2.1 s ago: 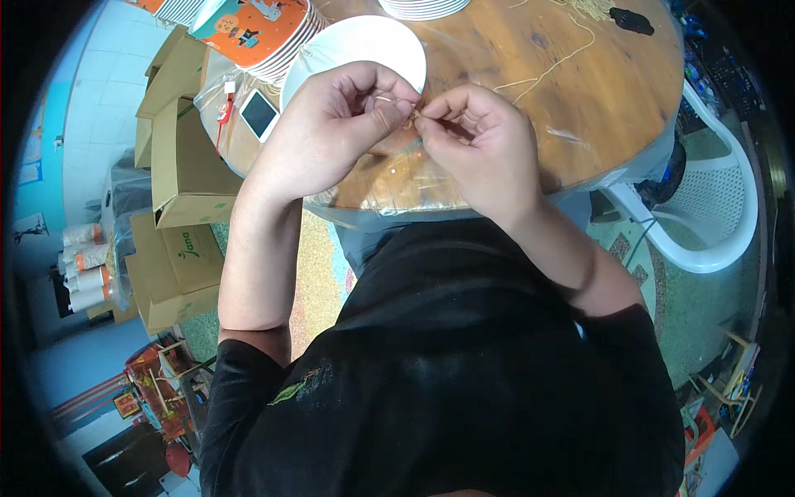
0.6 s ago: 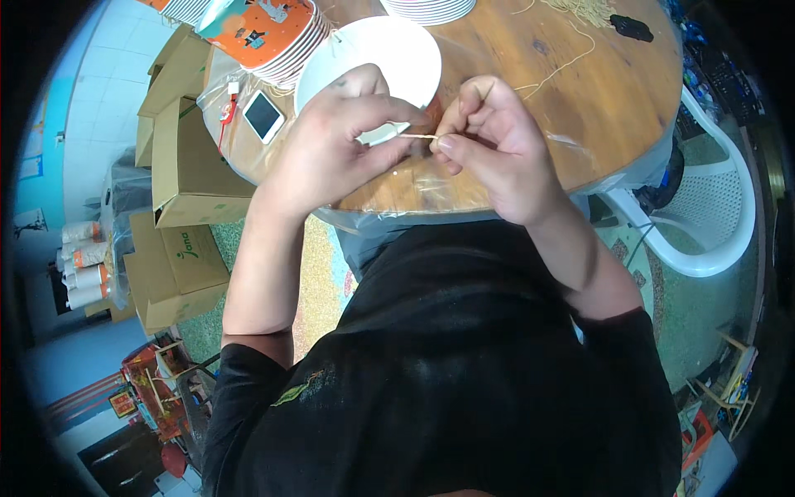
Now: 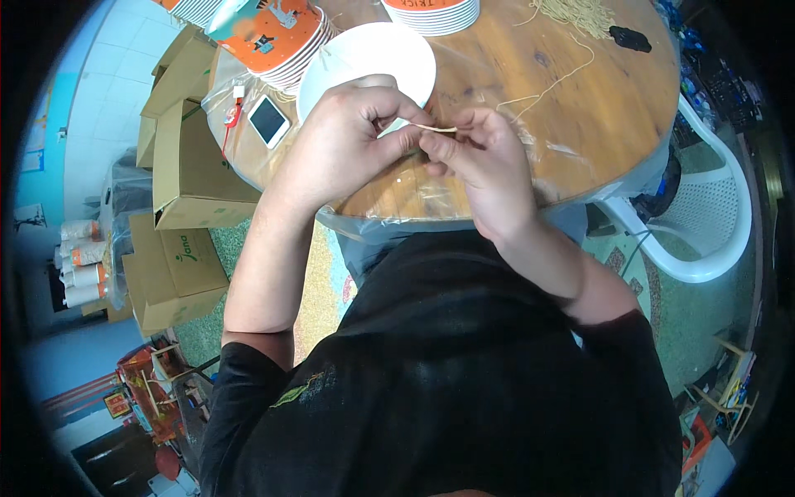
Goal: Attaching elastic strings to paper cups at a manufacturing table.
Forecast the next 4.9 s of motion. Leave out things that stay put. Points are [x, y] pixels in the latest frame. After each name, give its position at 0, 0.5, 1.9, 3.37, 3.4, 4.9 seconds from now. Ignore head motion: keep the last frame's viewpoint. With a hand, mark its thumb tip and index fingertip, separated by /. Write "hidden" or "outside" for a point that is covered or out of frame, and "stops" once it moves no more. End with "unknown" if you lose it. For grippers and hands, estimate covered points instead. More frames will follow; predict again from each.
orange Halloween paper cup: [368, 80] [368, 75] [405, 91] [386, 95] stops
beige elastic string: [432, 128] [430, 125] [409, 114] [464, 124] [465, 124] [461, 151]
left hand: [418, 131]/[427, 120] [424, 128]/[426, 113] [399, 92]/[399, 51] [436, 140]/[464, 105] [434, 143]/[465, 108] [450, 143]/[450, 138]
right hand: [428, 134]/[436, 122] [426, 133]/[428, 122] [430, 156]/[430, 150] [460, 142]/[453, 140] [462, 143]/[455, 141] [460, 152]/[469, 152]

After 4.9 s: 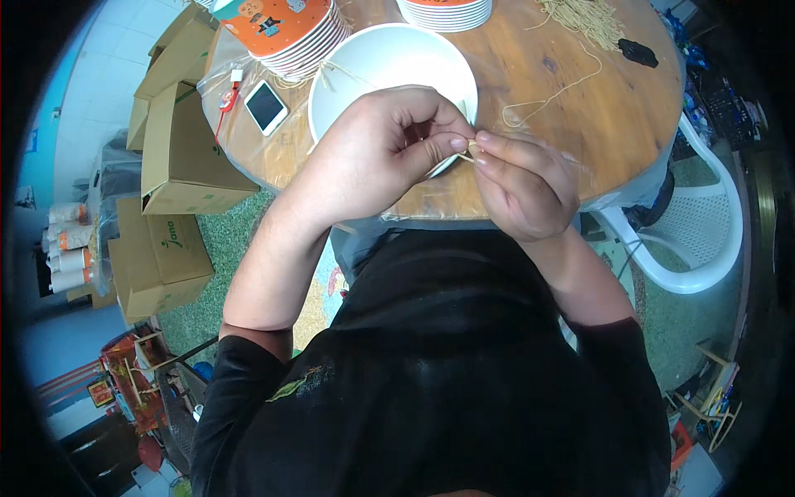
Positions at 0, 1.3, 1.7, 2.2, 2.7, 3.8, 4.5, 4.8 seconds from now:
orange Halloween paper cup: [393, 92] [429, 78] outside [262, 5] [269, 8] stops
orange Halloween paper cup: [443, 2] [443, 2] [443, 2] [443, 2] outside outside outside [447, 80]
beige elastic string: [470, 152] [328, 67] hidden hidden hidden hidden hidden hidden
left hand: [459, 143]/[458, 137] [358, 115]/[334, 87] [235, 30]/[233, 35] [256, 69]/[262, 65] [411, 120]/[397, 103] [403, 119]/[392, 110] [389, 113]/[377, 96] [407, 145]/[366, 99]
right hand: [468, 153]/[479, 154] [451, 194]/[529, 38] outside [220, 14]/outside outside unknown

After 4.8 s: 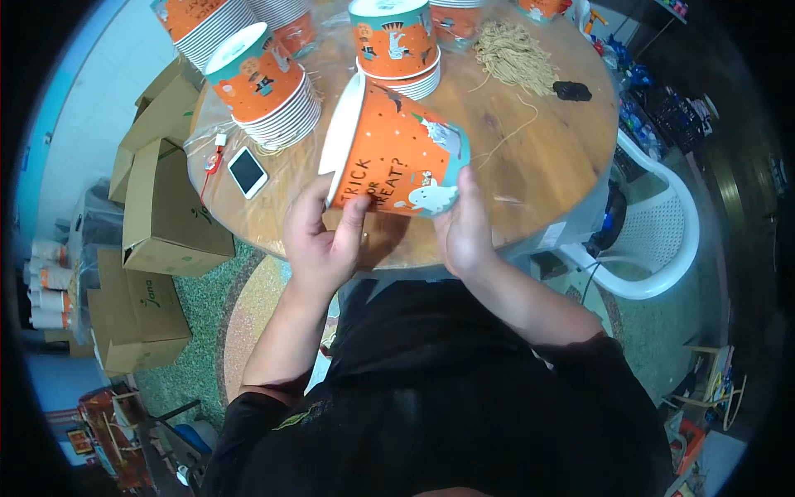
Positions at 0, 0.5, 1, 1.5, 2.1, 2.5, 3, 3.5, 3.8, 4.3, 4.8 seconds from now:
orange Halloween paper cup: [395, 149] [363, 140] [357, 146] [357, 146] [357, 146] [357, 146] [357, 146] [357, 146] [357, 146] [357, 146] [368, 148]
beige elastic string: [507, 137] [488, 149] [472, 166] [475, 177] [439, 206] [436, 200] [455, 219] [464, 212] [464, 213] [461, 212] [472, 177]
left hand: [367, 205]/[333, 169] [355, 199]/[366, 176] [417, 258]/[417, 246] [424, 243]/[411, 201] [408, 243]/[413, 244] [395, 242]/[394, 244] [393, 243]/[391, 234] [395, 242]/[391, 225] [404, 246]/[401, 231] [436, 186]/[408, 152] [385, 179]/[386, 159]
right hand: [471, 163]/[437, 148] [478, 164]/[480, 157] [461, 198]/[467, 192] [444, 219]/[447, 214] [468, 186]/[470, 182] [467, 189]/[464, 170] [396, 254]/[393, 235] [416, 235]/[416, 233] [411, 238]/[412, 239] [483, 152]/[476, 153] [426, 173]/[424, 166]

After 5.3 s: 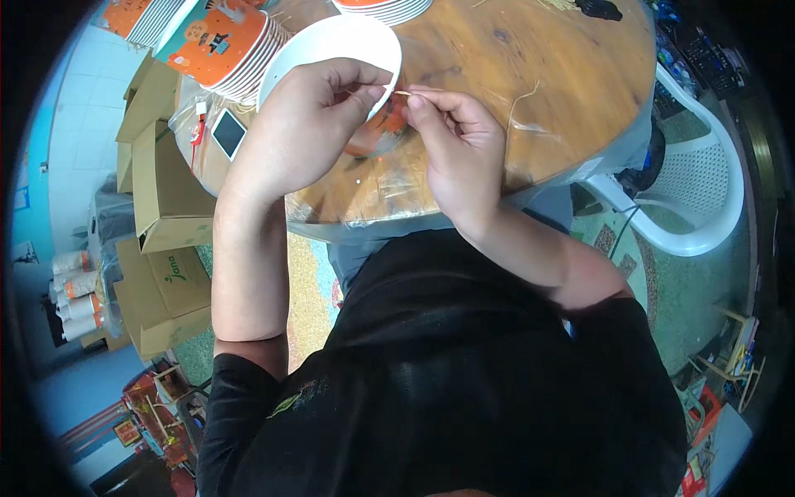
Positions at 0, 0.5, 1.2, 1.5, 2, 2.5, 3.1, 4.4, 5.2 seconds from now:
orange Halloween paper cup: [338, 77] [336, 76] [329, 76] [323, 76] [330, 71] [336, 68] [341, 68] [352, 65] [353, 62]
beige elastic string: [499, 114] [470, 96] [397, 93] [393, 90] [400, 84] [413, 84] [408, 76] [413, 80] [407, 75]
left hand: [375, 92]/[381, 85] [379, 89]/[384, 86] [359, 73]/[352, 67] [379, 81]/[360, 104] [389, 80]/[385, 85] [376, 75]/[379, 70] [383, 79]/[387, 65] [395, 80]/[393, 82] [398, 75]/[397, 66]
right hand: [415, 101]/[412, 92] [404, 100]/[403, 91] [392, 98]/[391, 95] [395, 98]/[393, 93] [399, 97]/[399, 91] [427, 87]/[423, 79] [408, 61]/[410, 46] [423, 104]/[431, 88] [411, 84]/[410, 82]

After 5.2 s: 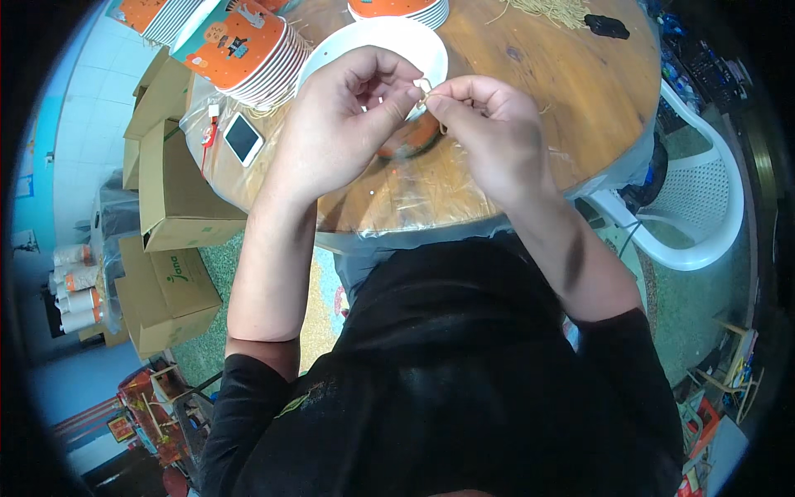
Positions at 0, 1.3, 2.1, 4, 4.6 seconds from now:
beige elastic string: [425, 92] [441, 91] [442, 94] [432, 84] [434, 80]
left hand: [417, 91]/[416, 83] [418, 107]/[413, 101] [437, 89]/[423, 84] [425, 80]/[431, 72] [427, 80]/[433, 79]
right hand: [429, 101]/[427, 99] [451, 77]/[448, 74] [447, 78]/[436, 73] [439, 85]/[430, 87] [437, 90]/[435, 79]

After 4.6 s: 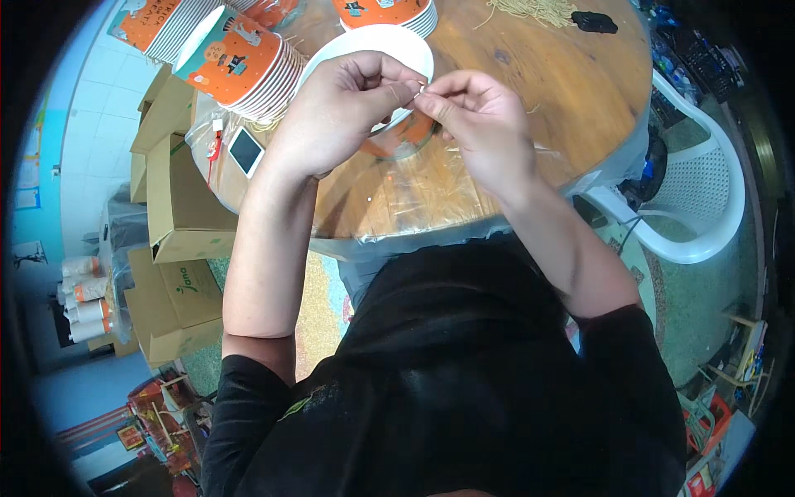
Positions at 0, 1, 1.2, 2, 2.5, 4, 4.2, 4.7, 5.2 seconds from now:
beige elastic string: [420, 88] [419, 73] [418, 84] [427, 84] [412, 90] [433, 82] [442, 79] [436, 82] [453, 99]
left hand: [413, 89]/[420, 88] [406, 78]/[414, 66] [406, 77]/[411, 63] [408, 72]/[410, 63] [408, 69]/[411, 54] [423, 73]/[421, 65] [429, 77]/[435, 63] [432, 75]/[437, 82] [427, 75]/[423, 87]
right hand: [423, 98]/[421, 88] [423, 71]/[416, 62] [421, 79]/[413, 71] [427, 86]/[438, 66] [418, 93]/[435, 80] [440, 87]/[449, 80] [438, 84]/[461, 87] [444, 85]/[467, 96] [481, 111]/[502, 108]

